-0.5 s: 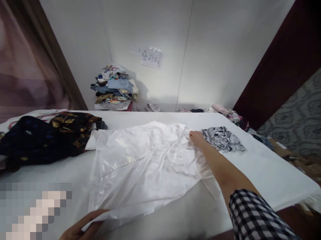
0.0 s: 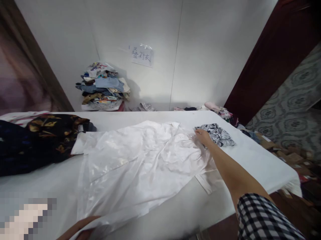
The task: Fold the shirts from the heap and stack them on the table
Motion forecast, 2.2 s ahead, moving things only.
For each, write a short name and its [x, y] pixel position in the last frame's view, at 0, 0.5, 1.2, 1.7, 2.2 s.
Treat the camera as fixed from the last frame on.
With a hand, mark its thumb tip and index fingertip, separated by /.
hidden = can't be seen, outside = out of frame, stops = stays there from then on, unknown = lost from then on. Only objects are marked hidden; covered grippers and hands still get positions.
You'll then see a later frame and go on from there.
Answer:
white satin shirt: [143, 167] [142, 164] [137, 155] [136, 153] [135, 157]

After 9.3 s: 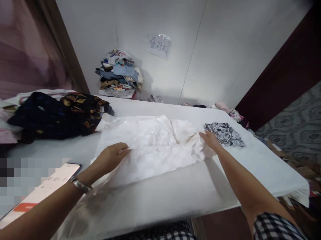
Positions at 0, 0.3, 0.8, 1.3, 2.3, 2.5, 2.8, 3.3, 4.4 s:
left hand: [128, 149]/[127, 153] [130, 142]/[129, 146] [135, 160]/[136, 150] [137, 170]/[142, 159] [166, 159]/[168, 157] [164, 156]/[165, 153] [148, 147]/[148, 145] [133, 149]/[133, 144] [112, 162]/[114, 160]
right hand: [200, 132]/[203, 137] [199, 129]/[201, 135] [199, 126]/[198, 126] [186, 123]/[187, 123] [178, 167]/[176, 169] [188, 152]/[184, 155] [198, 143]/[196, 143] [207, 137]/[206, 137] [197, 148]/[196, 148]

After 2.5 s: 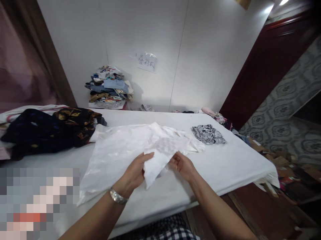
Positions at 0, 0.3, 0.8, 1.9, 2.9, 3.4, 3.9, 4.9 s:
white satin shirt: [140, 152] [139, 149] [142, 149] [142, 152] [148, 153] [149, 152] hidden [145, 152]
left hand: [156, 154]/[156, 152] [141, 148]/[142, 146] [128, 153]/[128, 150] [109, 168]/[110, 167] [106, 147]/[105, 145] [116, 127]/[114, 126] unknown
right hand: [177, 151]/[174, 154] [186, 144]/[184, 144] [193, 138]/[192, 138] [184, 148]/[184, 148] [164, 158]/[164, 151] [163, 160]/[163, 151] [164, 156]/[165, 148] [174, 94]/[171, 93]

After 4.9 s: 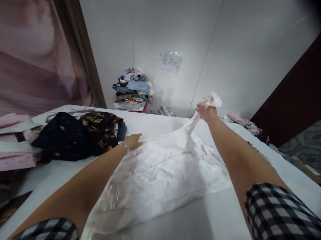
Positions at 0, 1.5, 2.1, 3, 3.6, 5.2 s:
white satin shirt: [166, 170] [173, 185] [165, 186] [173, 184] [165, 183] [163, 179]
left hand: [142, 143]/[142, 135] [147, 194]/[146, 194] [169, 194]/[176, 201] [133, 215]/[142, 210] [123, 171]/[121, 167] [108, 169]/[104, 161]

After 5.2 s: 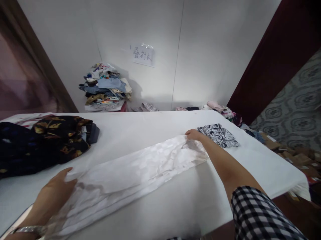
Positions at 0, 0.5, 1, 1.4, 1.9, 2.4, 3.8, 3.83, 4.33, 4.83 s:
white satin shirt: [140, 172] [137, 171] [138, 170] [132, 172] [132, 172] [130, 174] [153, 169] [153, 168] [156, 168] [155, 167]
right hand: [188, 138]/[185, 138] [191, 136]/[188, 133] [188, 138]/[185, 136] [187, 137]/[183, 133] [190, 140]/[189, 140] [184, 139]/[182, 139] [145, 175]/[145, 163] [145, 175]/[146, 164] [148, 173]/[148, 162] [145, 177]/[145, 164]

